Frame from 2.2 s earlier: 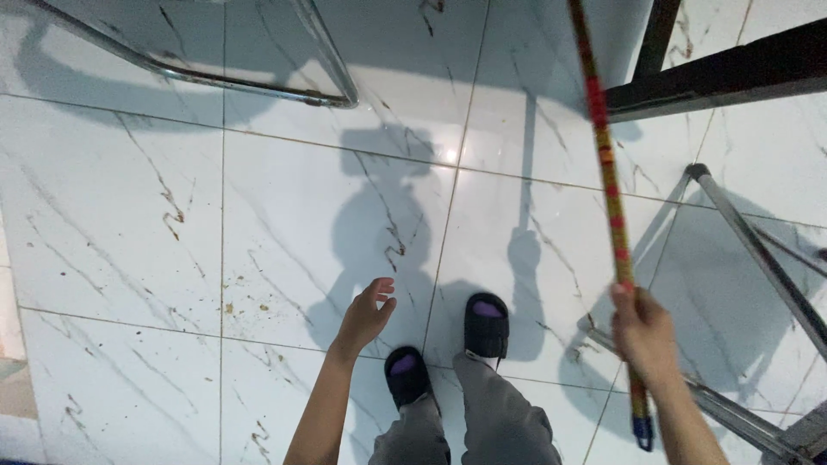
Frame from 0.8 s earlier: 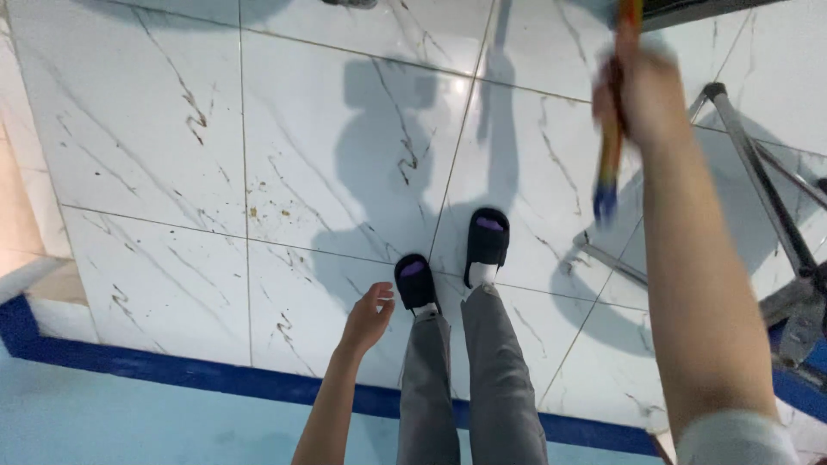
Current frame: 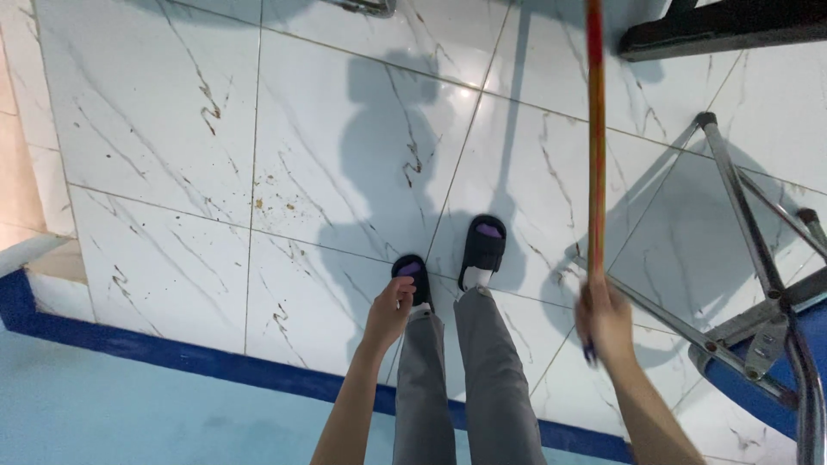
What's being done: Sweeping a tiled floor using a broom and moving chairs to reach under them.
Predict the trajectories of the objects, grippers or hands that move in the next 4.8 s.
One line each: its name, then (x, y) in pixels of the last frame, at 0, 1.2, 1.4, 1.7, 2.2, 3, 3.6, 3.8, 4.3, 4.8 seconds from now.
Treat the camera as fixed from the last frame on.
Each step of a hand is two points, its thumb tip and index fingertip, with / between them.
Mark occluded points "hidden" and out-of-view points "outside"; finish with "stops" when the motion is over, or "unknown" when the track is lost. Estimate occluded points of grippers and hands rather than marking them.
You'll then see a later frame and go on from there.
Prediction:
broom with red and yellow handle: (597, 129) (693, 75) (688, 42) (594, 169) (615, 265) (553, 233) (497, 46) (525, 154) (630, 141) (541, 234)
left hand: (409, 294)/(410, 281) (405, 338)/(406, 321) (405, 344)/(406, 326) (390, 369)/(392, 350) (340, 395)/(341, 378) (389, 377)/(388, 360) (398, 362)/(395, 348) (409, 372)/(406, 357) (370, 399)/(368, 382) (357, 399)/(357, 382)
right hand: (597, 271)/(580, 296) (701, 259)/(676, 291) (655, 186)/(635, 212) (561, 318)/(544, 341) outside (613, 414)/(606, 421) (559, 151)/(571, 195) (583, 299)/(589, 337) (672, 348)/(655, 361) (539, 371)/(537, 401)

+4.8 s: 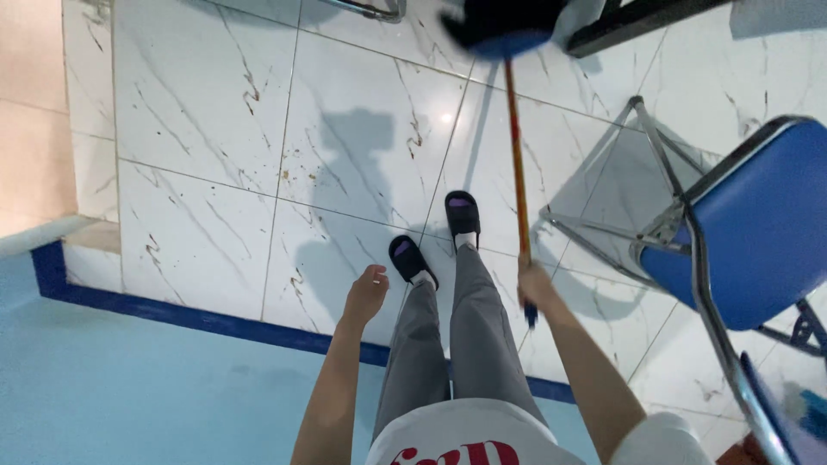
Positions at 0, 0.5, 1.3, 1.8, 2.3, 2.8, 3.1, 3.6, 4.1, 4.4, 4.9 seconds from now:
broom with red and yellow handle: (517, 149) (566, 255) (455, 207) (473, 208) (488, 262) (299, 211) (397, 188) (247, 216) (321, 243) (433, 315) (186, 312)
left hand: (385, 277)/(384, 269) (360, 275)/(359, 265) (361, 302)/(359, 293) (367, 303)/(367, 296) (392, 328)/(390, 319) (376, 354)/(373, 345) (372, 346)/(369, 337) (352, 364)/(350, 356) (323, 383)/(324, 373) (316, 395)/(315, 384) (317, 388)/(317, 378)
right hand: (521, 252)/(520, 279) (615, 408)/(621, 422) (455, 310)/(467, 297) (559, 336)/(561, 322) (488, 326)/(492, 329) (368, 255)/(369, 252) (488, 271)/(494, 264) (288, 253)/(293, 254) (412, 340)/(421, 333) (452, 352)/(456, 366) (232, 349)/(233, 351)

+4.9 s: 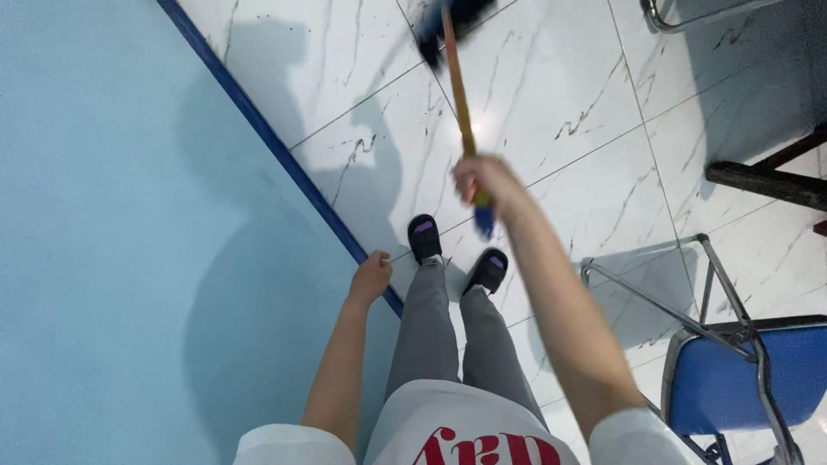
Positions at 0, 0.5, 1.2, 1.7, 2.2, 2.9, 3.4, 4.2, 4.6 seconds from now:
broom with red and yellow handle: (459, 97) (565, 191) (417, 100) (518, 100) (522, 294) (421, 178) (369, 49) (504, 136) outside
left hand: (389, 265)/(386, 256) (377, 264)/(375, 255) (378, 274)/(376, 266) (399, 270)/(391, 262) (437, 304)/(431, 300) (453, 317)/(449, 314) (450, 280)/(443, 275) (452, 253)/(444, 248) (461, 226)/(451, 220)
right hand: (455, 171)/(457, 174) (573, 331)/(577, 331) (432, 162)/(434, 164) (635, 206)/(634, 227) (613, 264)/(639, 257) (484, 132)/(486, 139) (425, 74)/(418, 69) (600, 121)/(585, 115) (622, 40)/(593, 4)

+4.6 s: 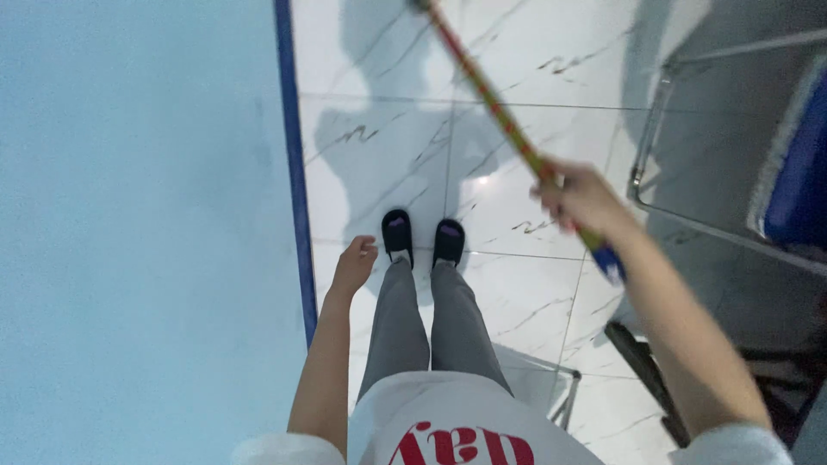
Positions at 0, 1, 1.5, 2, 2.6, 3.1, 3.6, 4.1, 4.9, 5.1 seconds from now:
broom with red and yellow handle: (491, 101) (618, 202) (791, 284) (705, 373) outside outside outside outside (466, 217) (594, 201)
blue folding chair: (782, 155) (782, 155) (783, 124) (766, 136) (683, 228) (538, 305) (505, 337) (495, 342) stops
left hand: (376, 250)/(374, 241) (657, 108)/(685, 84) outside outside (627, 368)/(678, 388) outside outside outside (495, 36)/(502, 19) (484, 22)/(494, 8)
right hand: (537, 193)/(540, 156) (604, 284)/(614, 270) (768, 308)/(745, 299) (691, 387)/(669, 379) outside outside outside outside (447, 215)/(429, 201) (545, 224)/(524, 218)

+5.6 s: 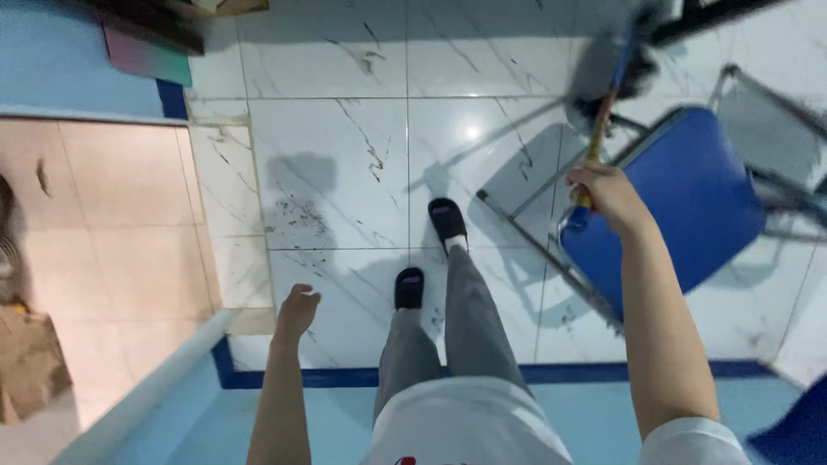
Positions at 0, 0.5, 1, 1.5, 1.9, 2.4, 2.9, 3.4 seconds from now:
broom with red and yellow handle: (600, 129) (551, 86) (384, 159) (567, 88) (465, 19) (397, 65) (373, 60) (347, 134)
left hand: (322, 293)/(311, 287) (377, 215)/(371, 212) (368, 238)/(362, 236) (362, 237)/(357, 234) (364, 252)/(359, 251) (368, 245)/(363, 243) (365, 262)/(362, 263) (349, 250)/(346, 248)
right hand: (573, 173)/(569, 182) (544, 123)/(553, 125) (430, 191)/(424, 173) (568, 113)/(575, 114) (464, 48)/(474, 43) (424, 100)/(419, 70) (388, 91)/(385, 56) (387, 163)/(382, 134)

